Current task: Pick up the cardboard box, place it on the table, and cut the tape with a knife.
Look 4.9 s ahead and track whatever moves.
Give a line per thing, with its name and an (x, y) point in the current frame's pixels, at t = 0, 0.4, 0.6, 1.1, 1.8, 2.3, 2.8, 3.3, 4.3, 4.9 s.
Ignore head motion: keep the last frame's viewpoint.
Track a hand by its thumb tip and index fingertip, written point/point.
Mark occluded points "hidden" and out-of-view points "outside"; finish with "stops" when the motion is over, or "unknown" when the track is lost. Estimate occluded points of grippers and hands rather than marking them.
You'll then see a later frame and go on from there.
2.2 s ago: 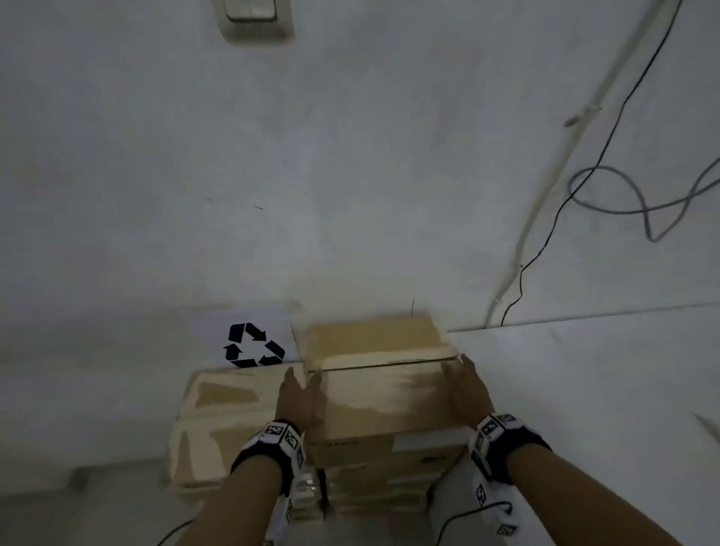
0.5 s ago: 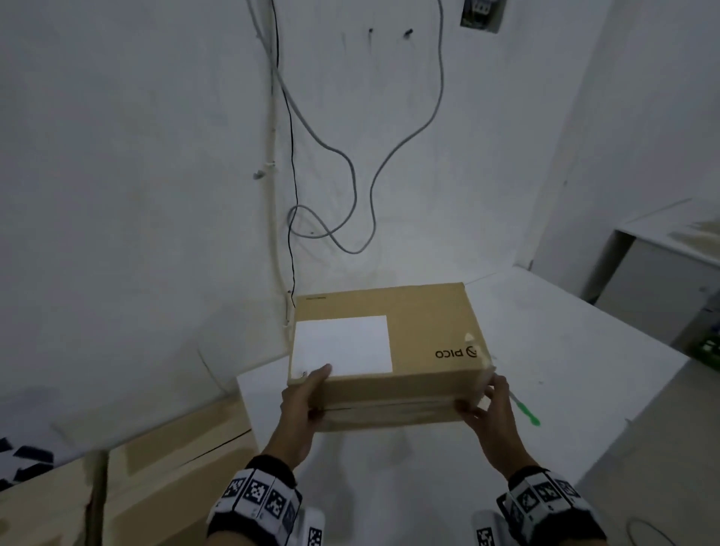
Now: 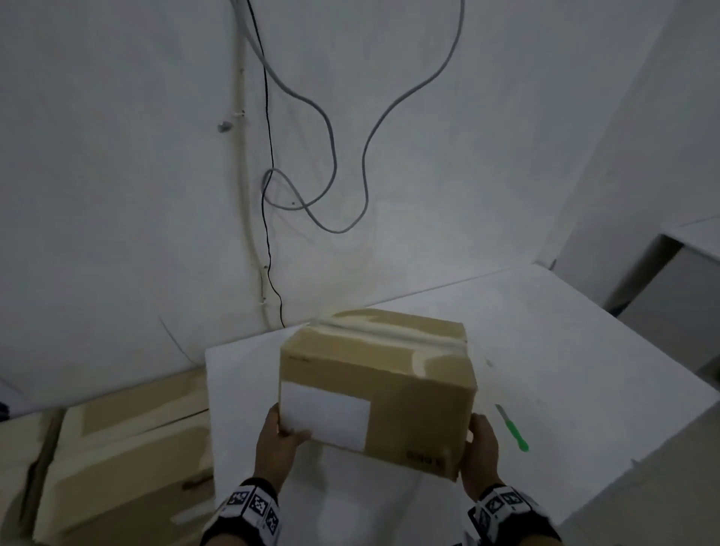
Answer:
brown PICO cardboard box: (377, 392) (397, 399) (402, 399) (393, 404) (396, 404) (398, 402) (399, 400) (395, 405) (387, 410) (390, 410)
green-handled knife: (513, 429) (513, 429) (512, 425) (496, 356) (343, 356) (339, 352) (363, 368) (400, 374) (476, 387) (490, 400)
left hand: (312, 430)/(291, 402) (309, 406)/(290, 401) (355, 377)/(293, 397) (369, 386)/(330, 380) (363, 383)/(339, 364) (358, 380)/(335, 360) (359, 379)/(337, 364) (360, 381)/(331, 366) (475, 429)/(437, 389) (478, 433)/(449, 393)
right hand: (463, 420)/(455, 432) (495, 424)/(491, 418) (508, 435)/(513, 425) (492, 362)/(491, 359) (338, 355)/(338, 356) (333, 357)/(336, 362) (368, 370)/(367, 378) (461, 399)/(451, 405) (466, 387)/(460, 390) (475, 395)/(474, 394)

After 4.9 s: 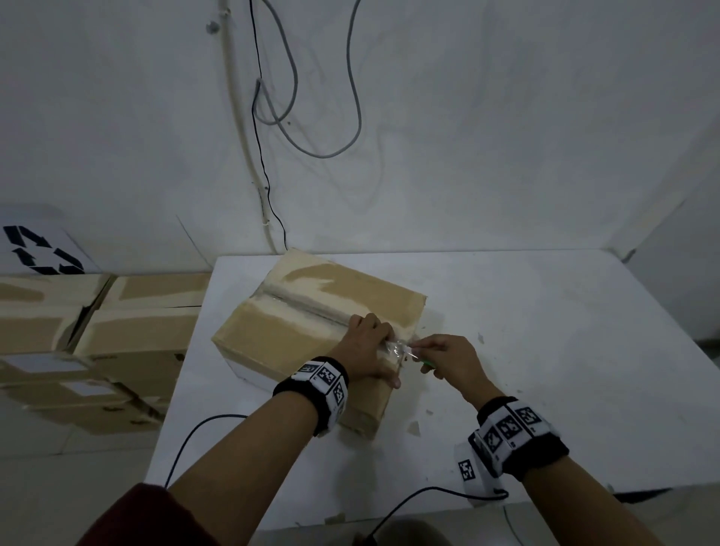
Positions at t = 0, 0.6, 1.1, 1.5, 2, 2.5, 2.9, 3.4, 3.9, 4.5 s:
green-handled knife: (421, 358) (416, 352) (424, 340) (416, 346) (413, 368) (430, 355) (412, 368) (406, 372) (404, 369) (408, 352)
left hand: (400, 385)/(391, 342) (402, 389)/(393, 347) (402, 388)/(391, 347) (401, 388)/(390, 348) (402, 390)/(391, 348) (392, 375)/(378, 366) (382, 357)/(362, 328) (370, 343)/(353, 334) (374, 341)/(355, 334) (379, 350)/(359, 340)
right hand: (414, 351)/(412, 349) (417, 352)/(414, 351) (418, 339)/(411, 341) (414, 349)/(410, 350) (410, 365)/(408, 367) (433, 352)/(435, 357) (408, 366)/(407, 367) (391, 368)/(392, 371) (393, 361)/(392, 367) (398, 346)/(399, 354)

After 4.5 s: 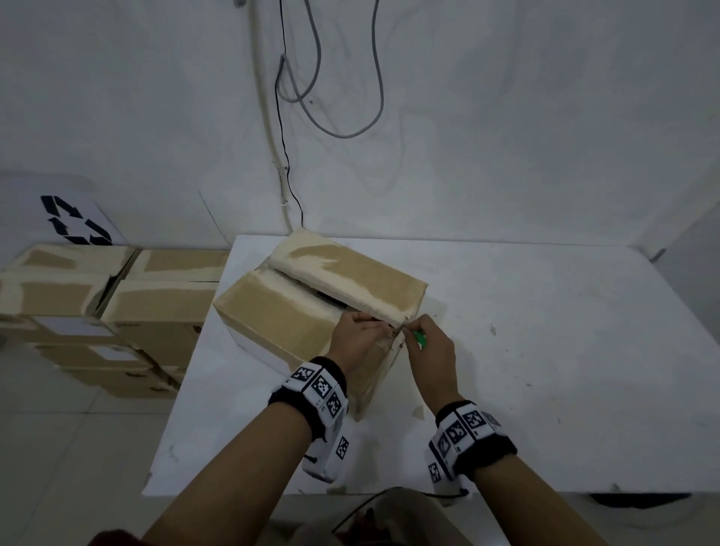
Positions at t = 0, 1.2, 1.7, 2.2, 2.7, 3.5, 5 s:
brown PICO cardboard box: (322, 315) (362, 327) (338, 339) (337, 341) (337, 341) (337, 325) (338, 335)
green-handled knife: (417, 335) (456, 296) (442, 331) (435, 314) (445, 320) (455, 320) (439, 295)
left hand: (388, 331)/(369, 321) (315, 325)/(319, 329) (405, 350)/(380, 326) (418, 369)/(397, 325) (418, 370)/(398, 329) (420, 342)/(403, 307) (406, 292)/(406, 293)
right hand: (408, 329)/(407, 337) (455, 298)/(454, 294) (441, 326)/(444, 331) (425, 317)/(418, 319) (432, 324)/(426, 326) (454, 317)/(449, 316) (444, 293)/(440, 293)

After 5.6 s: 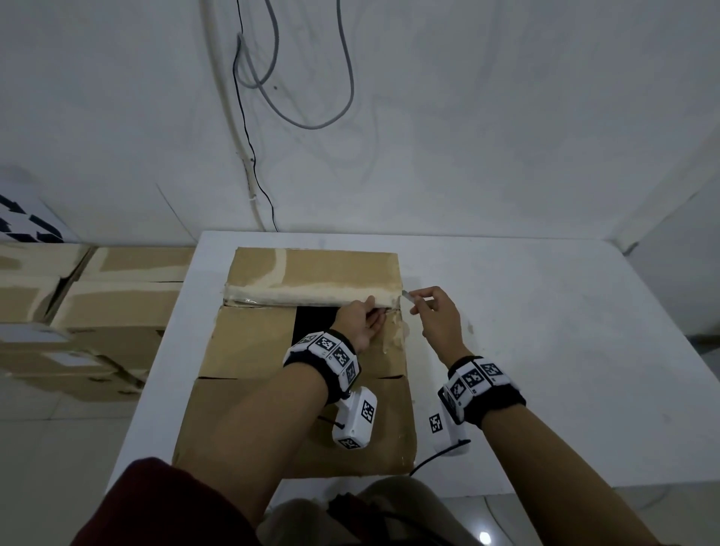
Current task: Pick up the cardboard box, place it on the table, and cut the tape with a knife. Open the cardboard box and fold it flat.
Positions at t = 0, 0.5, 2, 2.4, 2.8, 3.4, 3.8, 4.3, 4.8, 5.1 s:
brown PICO cardboard box: (306, 343) (305, 344) (307, 349) (317, 335) (317, 336) (311, 329) (313, 337) (312, 340) (315, 316) (293, 310)
green-handled knife: (414, 298) (412, 302) (441, 359) (453, 408) stops
left hand: (376, 301)/(376, 303) (376, 301)/(377, 302) (354, 252)/(333, 255) (307, 256)/(296, 216) (313, 283)/(283, 233) (253, 228)/(256, 221) (194, 304)/(176, 267) (225, 345)/(235, 308) (177, 292)/(206, 301) (173, 298)/(190, 322)
right hand: (420, 296)/(415, 297) (415, 300)/(408, 302) (443, 358)/(445, 361) (442, 357)/(454, 354) (346, 275)/(372, 242) (374, 247)/(375, 240) (430, 315)/(440, 302) (363, 363)/(377, 314) (344, 389)/(368, 386) (332, 294)/(355, 305)

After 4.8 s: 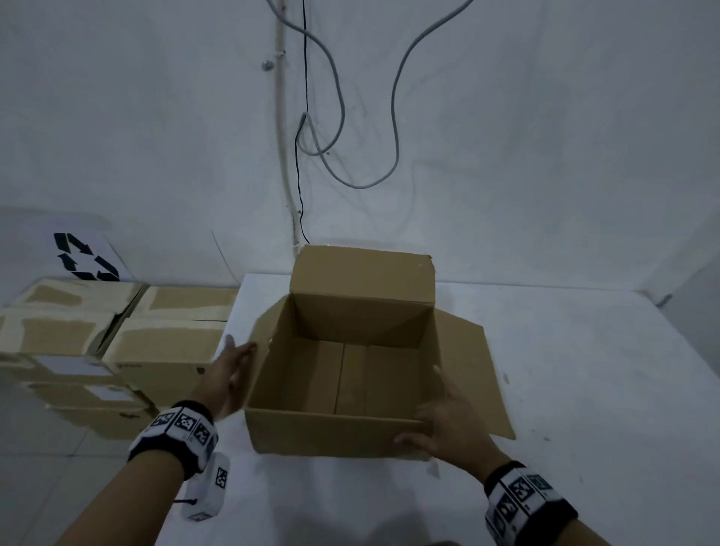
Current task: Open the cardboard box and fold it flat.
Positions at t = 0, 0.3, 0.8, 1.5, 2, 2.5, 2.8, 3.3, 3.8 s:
brown PICO cardboard box: (360, 360) (341, 353) (341, 342) (366, 345) (354, 340) (357, 340) (355, 344) (348, 344) (344, 335)
left hand: (235, 332)/(257, 341) (230, 338)/(239, 361) (247, 321)/(280, 330) (386, 325)/(320, 276) (321, 337)/(306, 368) (333, 289)/(326, 312) (318, 242)/(294, 254) (329, 270)/(301, 286) (356, 296)/(307, 279)
right hand: (392, 435)/(412, 434) (385, 340)/(404, 350) (406, 316)/(409, 328) (390, 333)/(398, 330) (381, 321)/(392, 317) (383, 325)/(388, 321) (386, 342)/(394, 335) (384, 335)/(412, 304) (383, 330)/(411, 305)

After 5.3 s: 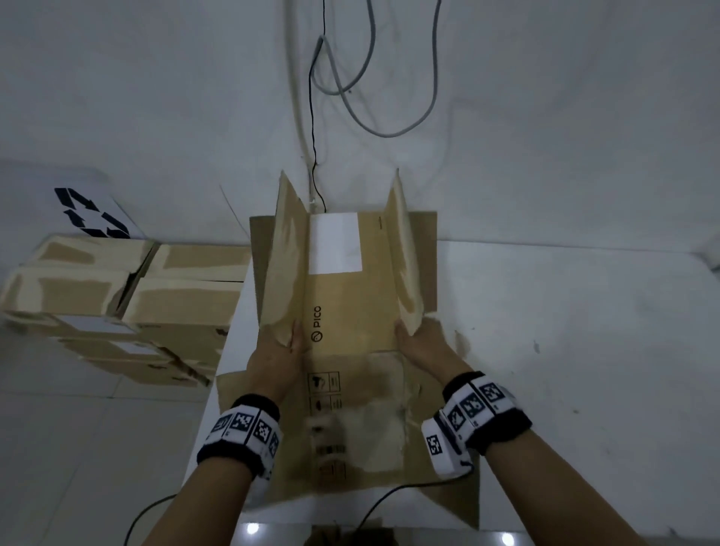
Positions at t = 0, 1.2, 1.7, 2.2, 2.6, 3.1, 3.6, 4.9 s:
brown PICO cardboard box: (347, 355) (350, 368) (351, 370) (349, 361) (355, 366) (353, 368) (352, 364) (393, 360)
left hand: (301, 321)/(288, 339) (329, 392)/(322, 364) (342, 449)/(330, 411) (343, 377)/(334, 351) (338, 281)/(331, 265) (336, 274)/(328, 256) (306, 345)/(294, 322) (321, 331)/(316, 325)
right hand: (397, 320)/(402, 323) (376, 396)/(385, 363) (360, 451)/(368, 411) (365, 365)/(373, 339) (367, 282)/(375, 267) (373, 275)/(378, 255) (410, 342)/(420, 319) (487, 340)/(501, 332)

